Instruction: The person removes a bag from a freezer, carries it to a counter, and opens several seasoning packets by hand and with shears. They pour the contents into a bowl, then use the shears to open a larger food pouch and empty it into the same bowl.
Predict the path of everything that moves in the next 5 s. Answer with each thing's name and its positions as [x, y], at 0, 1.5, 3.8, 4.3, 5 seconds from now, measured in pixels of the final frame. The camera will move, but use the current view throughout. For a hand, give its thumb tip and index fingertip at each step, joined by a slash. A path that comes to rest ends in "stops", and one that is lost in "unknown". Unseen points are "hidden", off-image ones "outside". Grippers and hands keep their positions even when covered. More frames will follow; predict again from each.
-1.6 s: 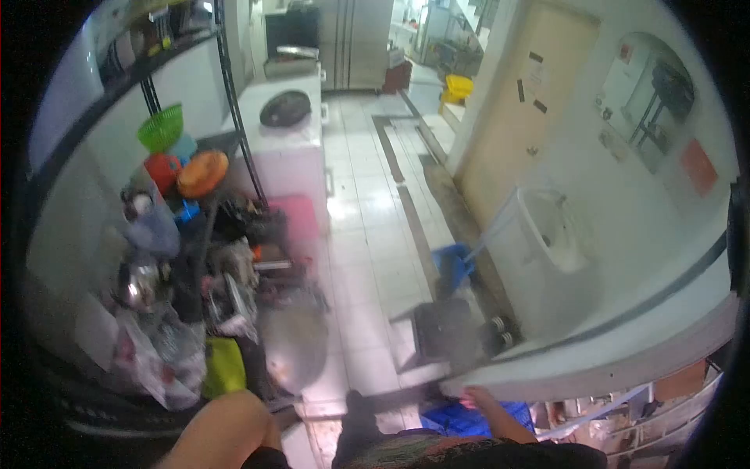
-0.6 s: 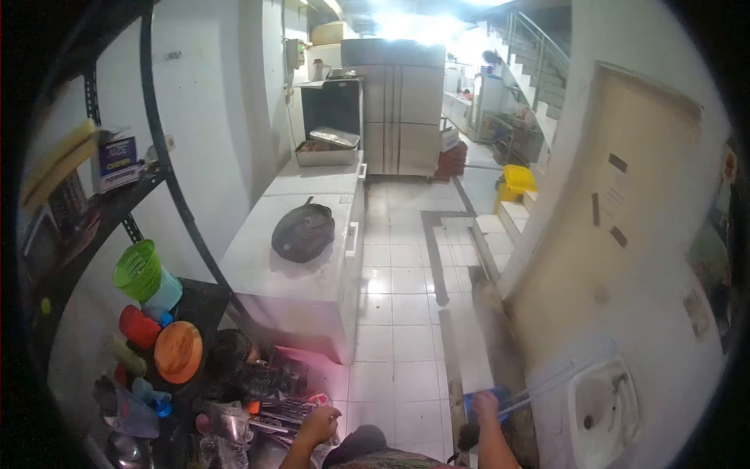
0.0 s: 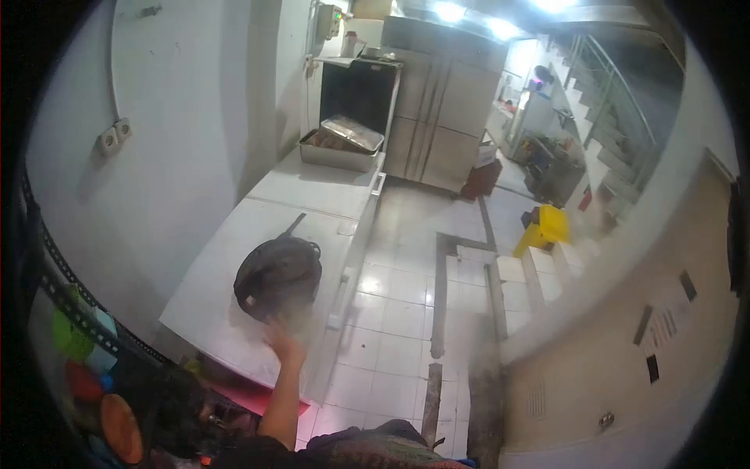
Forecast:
white chest freezer lid: [260, 293] [260, 293] hidden hidden [167, 266]
left hand: [306, 336]/[280, 316] [353, 203]/[346, 194] [163, 137]/[154, 137] unknown
right hand: [472, 446]/[470, 446] [460, 265]/[458, 270] [401, 224]/[399, 229] unknown

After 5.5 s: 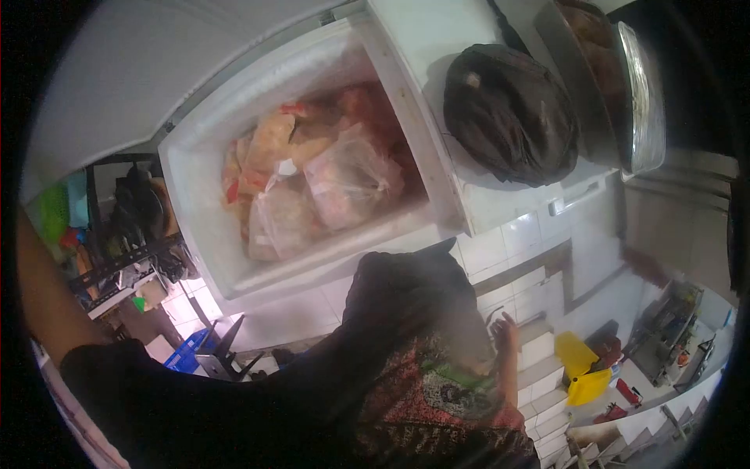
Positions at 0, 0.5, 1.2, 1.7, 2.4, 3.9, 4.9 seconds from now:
white chest freezer lid: [135, 64] [157, 36] outside [284, 13] [273, 26] [285, 30] [277, 23]
right hand: [503, 320]/[504, 312] [483, 277]/[476, 271] [388, 172]/[390, 167] [395, 173]/[392, 172] stops

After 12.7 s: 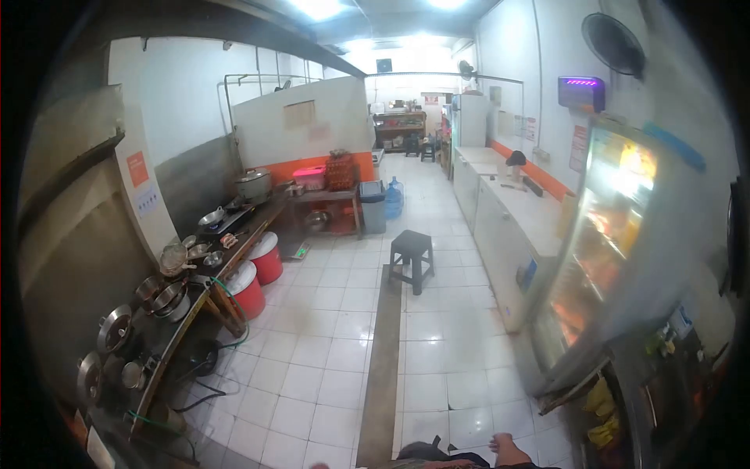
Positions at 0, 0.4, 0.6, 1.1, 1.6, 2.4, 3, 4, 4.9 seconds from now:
instant noodle packet: hidden hidden [227, 238] [227, 238] [227, 238] [226, 238] [228, 208] [227, 199] [230, 190]
left hand: [324, 447]/[322, 447] [305, 368]/[306, 368] [303, 403]/[304, 405] [279, 352]/[280, 357] [250, 266]/[251, 268] [223, 240]/[224, 242] [227, 208]/[227, 208] [224, 198]/[224, 197] [229, 188]/[229, 188]
right hand: [496, 436]/[494, 437] [460, 383]/[460, 385] [410, 328]/[410, 329] [340, 272]/[341, 276] [322, 242]/[323, 244] [268, 205]/[269, 208] [236, 203]/[234, 205] [225, 194]/[224, 194] [231, 188]/[231, 189]

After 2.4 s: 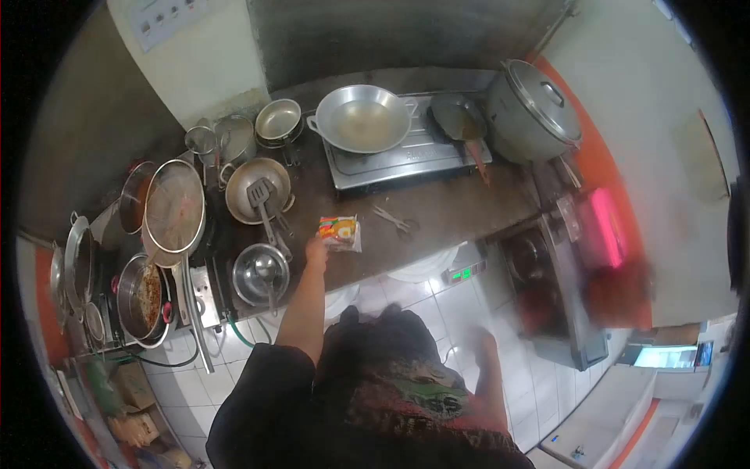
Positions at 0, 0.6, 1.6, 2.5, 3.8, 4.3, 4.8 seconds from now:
instant noodle packet: [337, 229] [387, 215] [404, 208] [455, 164] [461, 192] [463, 185] [456, 181]
left hand: [322, 235]/[323, 239] [383, 223]/[384, 219] [401, 184]/[404, 181] [457, 157]/[456, 155] [449, 186]/[450, 184] [461, 180]/[458, 178] [445, 175]/[445, 174]
right hand: [473, 333]/[471, 326] [428, 221]/[421, 211] [411, 194]/[412, 181] [463, 160]/[461, 159] [478, 178]/[476, 178] [470, 168]/[466, 164] [467, 185]/[463, 181]

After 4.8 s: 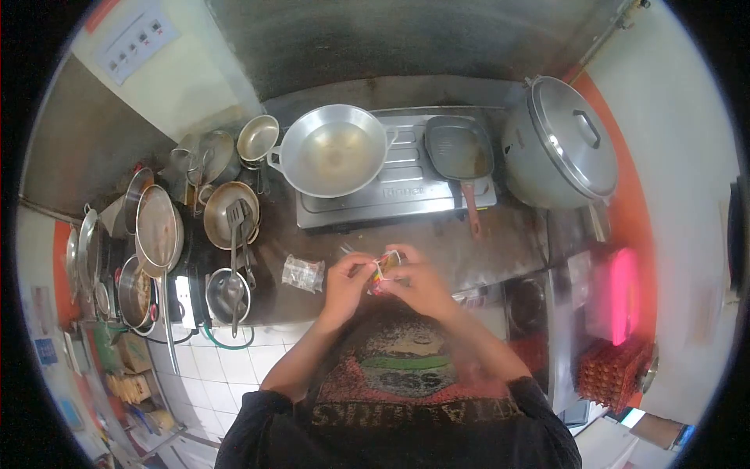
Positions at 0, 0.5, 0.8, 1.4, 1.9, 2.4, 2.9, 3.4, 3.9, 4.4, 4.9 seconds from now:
instant noodle packet: [384, 272] [373, 278] [368, 303] [377, 300] [381, 295] [378, 299] [379, 297] [399, 285] [428, 277] [423, 275] [392, 287]
dark sauce and oil sachet: hidden hidden hidden hidden [391, 277] [424, 247] stops
silver seasoning sachet: hidden hidden hidden hidden hidden hidden [397, 289] [400, 251] stops
left hand: [371, 265]/[372, 263] [366, 263]/[369, 263] [374, 280]/[380, 282] [371, 284]/[385, 292] [362, 279]/[384, 290] [364, 281]/[383, 290] [360, 283]/[379, 294] [386, 284]/[396, 278] [321, 276]/[294, 266] [308, 282]/[312, 279] [292, 277]/[294, 264]
right hand: [387, 289]/[385, 281] [385, 283]/[377, 274] [374, 306]/[372, 294] [386, 305]/[386, 298] [414, 275]/[412, 268] [393, 303]/[386, 295] [409, 279]/[407, 277] [413, 277]/[411, 272] [429, 281]/[432, 271] [418, 273]/[422, 267] [307, 284]/[306, 272]

